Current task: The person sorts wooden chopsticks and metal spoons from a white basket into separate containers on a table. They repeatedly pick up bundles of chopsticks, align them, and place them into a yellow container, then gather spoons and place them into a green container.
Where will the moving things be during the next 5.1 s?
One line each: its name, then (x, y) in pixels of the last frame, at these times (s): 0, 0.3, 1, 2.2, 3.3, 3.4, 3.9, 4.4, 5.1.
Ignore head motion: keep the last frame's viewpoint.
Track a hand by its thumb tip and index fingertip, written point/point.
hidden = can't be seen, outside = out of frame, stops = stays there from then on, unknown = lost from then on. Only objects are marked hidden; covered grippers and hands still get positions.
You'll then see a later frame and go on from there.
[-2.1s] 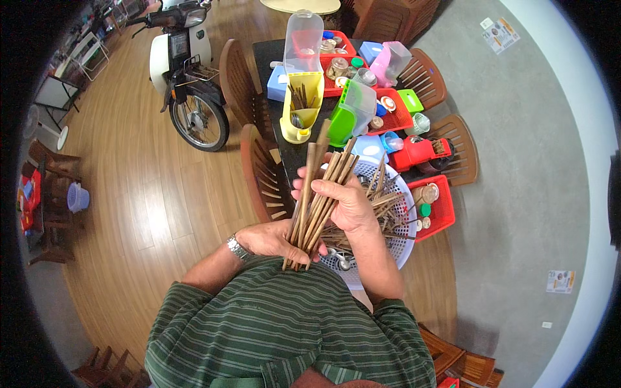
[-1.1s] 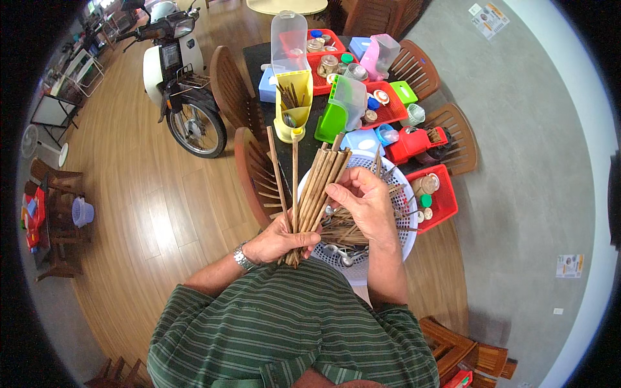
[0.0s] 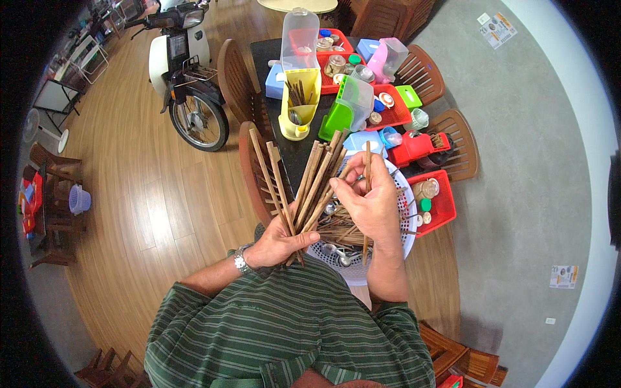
bundle of wooden chopsticks: (305, 198) (304, 198) (300, 195) (280, 178) (313, 207) stops
left hand: (319, 237)/(317, 211) (317, 239)/(316, 211) (313, 237)/(298, 184) (292, 191)/(297, 177) (316, 247)/(327, 223) (315, 244)/(325, 224) (320, 249)/(325, 240) stops
right hand: (334, 180)/(347, 163) (338, 174)/(341, 172) (400, 154)/(397, 159) (287, 243)/(284, 219) (312, 185)/(308, 163) (312, 188)/(307, 165) (315, 205)/(313, 162) (336, 182)/(355, 173) (383, 160)/(378, 169)

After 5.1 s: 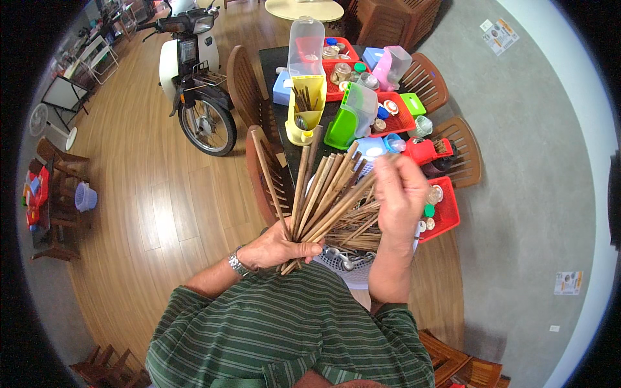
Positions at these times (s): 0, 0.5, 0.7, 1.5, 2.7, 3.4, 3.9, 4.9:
bundle of wooden chopsticks: (312, 204) (295, 191) (292, 185) (331, 197) (324, 213) (325, 215) (326, 213) (326, 203)
left hand: (321, 249)/(323, 240) (311, 220)/(317, 215) (300, 205)/(313, 193) (327, 249)/(317, 205) (326, 186)/(334, 182) (326, 196)/(334, 184) (323, 191)/(332, 182) (285, 152)/(290, 142)
right hand: (382, 160)/(378, 169) (353, 251)/(370, 250) (307, 259)/(309, 255) (321, 189)/(318, 176) (321, 222)/(309, 217) (328, 223)/(311, 212) (326, 232)/(309, 215) (318, 215)/(310, 208)

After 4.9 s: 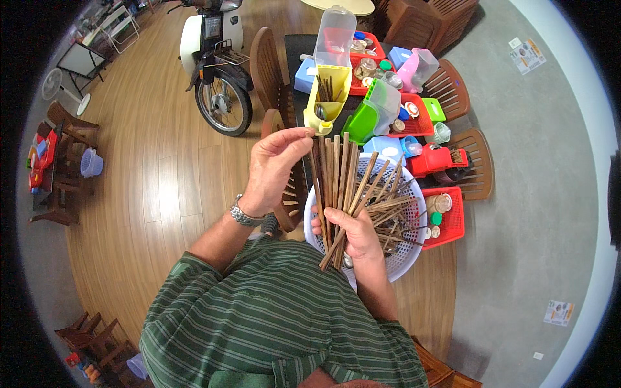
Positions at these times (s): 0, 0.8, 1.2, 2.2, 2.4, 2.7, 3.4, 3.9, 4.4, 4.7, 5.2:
bundle of wooden chopsticks: (339, 197) (346, 179) (330, 187) (327, 191) (326, 192) (322, 189) (340, 158) (356, 70) (334, 76) (331, 78) (330, 86)
left hand: (305, 140)/(311, 130) (323, 250)/(328, 247) (325, 162)/(324, 141) (314, 165)/(328, 159) (314, 162)/(330, 157) (334, 160)/(339, 146) (315, 127)/(332, 145) (332, 108)/(301, 75) (334, 98)/(326, 84) (336, 94)/(312, 61) (333, 96)/(330, 71)
right hand: (329, 208)/(322, 200) (339, 193)/(330, 184) (318, 208)/(314, 193) (332, 203)/(315, 190) (330, 205)/(315, 191) (299, 211)/(306, 209) (348, 148)/(342, 163) (371, 57)/(363, 66) (330, 76)/(346, 73) (330, 79)/(339, 77) (337, 111)/(344, 103)

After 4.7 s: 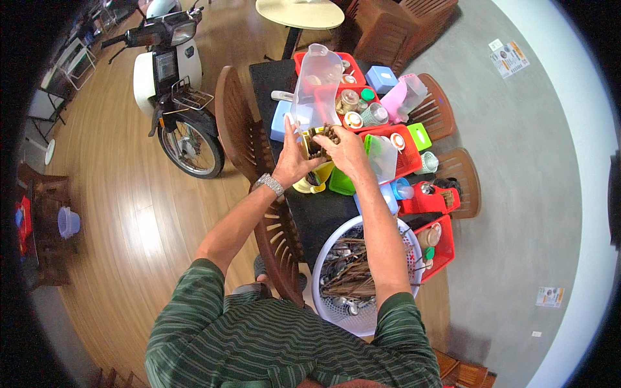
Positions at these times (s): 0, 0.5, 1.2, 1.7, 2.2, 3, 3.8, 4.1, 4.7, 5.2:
left hand: (325, 157)/(292, 115) (322, 159)/(314, 124) (314, 150)/(310, 126) (315, 158)/(310, 124) (309, 155)/(312, 117) (311, 157)/(310, 124) (312, 158)/(316, 123) (314, 157)/(320, 124) (299, 141)/(298, 129) (294, 215)/(294, 199)
right hand: (317, 141)/(325, 133) (325, 169)/(331, 156) (315, 159)/(325, 150) (314, 161)/(329, 134) (311, 163)/(327, 140) (318, 157)/(328, 157) (329, 150)/(336, 143) (342, 122)/(344, 117) (333, 136)/(333, 131) (326, 151)/(326, 142)

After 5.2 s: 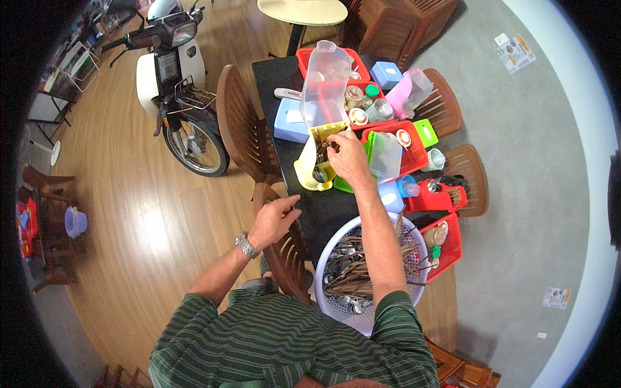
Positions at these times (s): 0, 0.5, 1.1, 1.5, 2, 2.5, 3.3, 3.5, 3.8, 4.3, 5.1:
bundle of wooden chopsticks: hidden hidden hidden hidden (380, 246) (371, 237) (426, 234) (438, 234) (416, 240) (390, 273) (390, 310)
left hand: (297, 213)/(297, 198) (299, 235)/(301, 223) (298, 234)/(299, 222) (295, 231)/(295, 220) (286, 221)/(285, 211) (284, 219)/(283, 211) (294, 222)/(292, 213) (334, 244)/(332, 231) (371, 243)/(375, 262) (401, 280)/(395, 283) (400, 317)/(403, 309)
right hand: (329, 148)/(329, 140) (336, 138)/(337, 134) (341, 142)/(341, 136) (417, 207)/(417, 205) (374, 238)/(382, 248) (363, 226)/(390, 224) (447, 216)/(444, 220) (460, 218)/(455, 224) (441, 222)/(434, 230) (400, 246)/(396, 247) (471, 247)/(440, 228)

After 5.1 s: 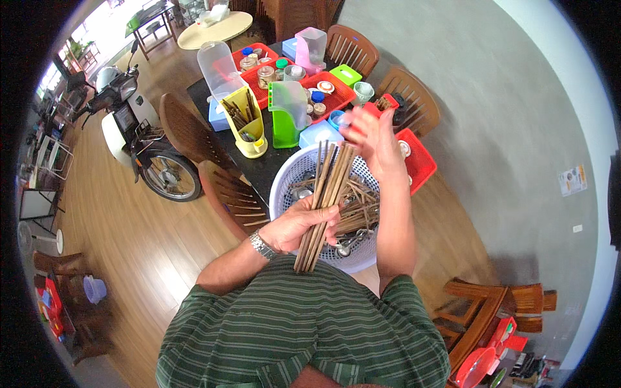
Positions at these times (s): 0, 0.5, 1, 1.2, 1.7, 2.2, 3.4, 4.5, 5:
bundle of wooden chopsticks: (323, 206) (317, 208) (312, 206) (314, 208) (310, 209) stops
left hand: (335, 209)/(343, 205) (327, 222)/(337, 209) (324, 225)/(330, 208) (329, 224)/(333, 213) (326, 231)/(334, 212) (323, 224)/(338, 215) (324, 233)/(331, 232) (327, 234)/(331, 231) (324, 229)/(327, 229)
right hand: (377, 112)/(346, 117) (329, 185)/(320, 175) (339, 175)/(334, 172) (353, 157)/(346, 160) (339, 157)/(335, 171) (344, 165)/(336, 161) (345, 171)/(351, 151) (334, 162)/(332, 153) (456, 114)/(437, 120)

